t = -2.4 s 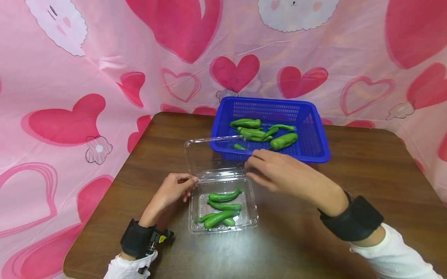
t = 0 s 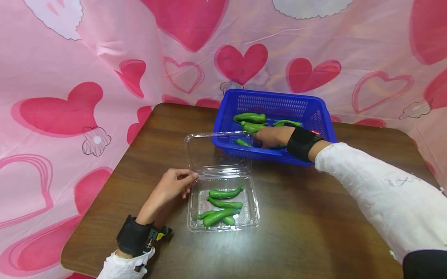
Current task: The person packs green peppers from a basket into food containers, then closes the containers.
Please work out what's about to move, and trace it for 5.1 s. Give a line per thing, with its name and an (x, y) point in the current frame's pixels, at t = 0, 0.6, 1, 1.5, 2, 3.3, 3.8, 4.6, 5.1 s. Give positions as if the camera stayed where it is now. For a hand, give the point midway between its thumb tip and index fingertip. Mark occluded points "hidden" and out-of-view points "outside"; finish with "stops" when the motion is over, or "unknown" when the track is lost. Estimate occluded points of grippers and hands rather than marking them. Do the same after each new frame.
long green pepper: (244, 143) (244, 142) (247, 139) (256, 134) (268, 131) (276, 154) (262, 170) (232, 189) (219, 197)
right hand: (262, 147) (260, 147) (259, 146) (268, 141) (283, 141) (294, 169) (281, 183) (250, 196) (237, 202)

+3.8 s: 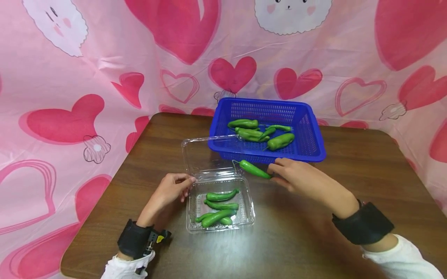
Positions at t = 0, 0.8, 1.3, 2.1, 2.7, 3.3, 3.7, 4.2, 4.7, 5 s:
long green pepper: (255, 170) (228, 189) (217, 198) stops
right hand: (273, 181) (245, 195) (233, 201) (231, 202) (231, 200) (252, 172) (266, 145) (266, 126) (262, 125) (258, 124)

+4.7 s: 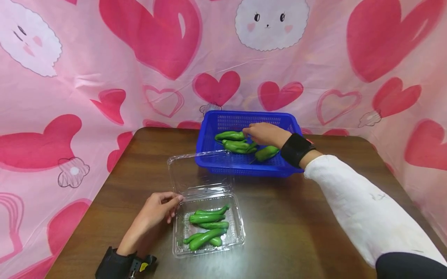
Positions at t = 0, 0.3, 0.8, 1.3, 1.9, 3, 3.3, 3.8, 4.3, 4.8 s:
light green pepper: (238, 144) (238, 144) (238, 144) (239, 146) (237, 145) (239, 142) (242, 142) (246, 142) (252, 144) (252, 170)
right hand: (249, 138) (245, 137) (245, 142) (243, 143) (242, 144) (249, 145) (252, 145) (258, 147) (266, 152) (266, 178)

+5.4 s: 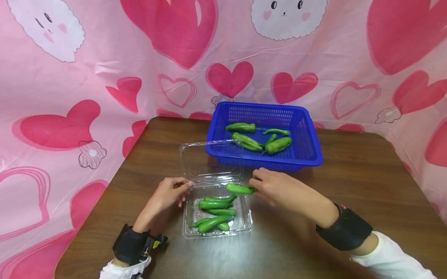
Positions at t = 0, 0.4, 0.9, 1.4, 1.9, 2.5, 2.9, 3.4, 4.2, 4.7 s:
light green pepper: (240, 189) (222, 197) (218, 198) stops
right hand: (255, 194) (235, 203) (232, 199) (230, 199) (229, 198) (229, 197) (239, 189) (262, 168) (279, 128) (277, 126)

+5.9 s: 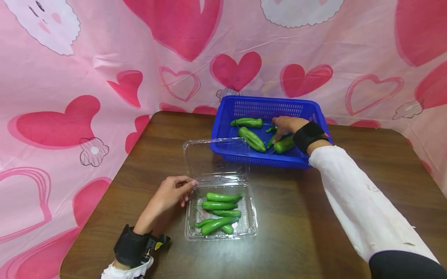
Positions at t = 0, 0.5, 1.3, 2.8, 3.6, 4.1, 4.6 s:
pair of thin green peppers: (273, 136) (272, 137) (268, 141) (278, 132) (279, 141) (287, 148) (279, 169)
right hand: (274, 133) (273, 134) (275, 139) (282, 133) (282, 143) (287, 148) (277, 164)

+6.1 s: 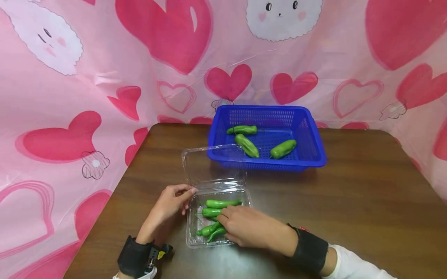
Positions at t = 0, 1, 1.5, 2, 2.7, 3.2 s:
right hand: (223, 232) (225, 233) (225, 232) (223, 230) (235, 212) (268, 172)

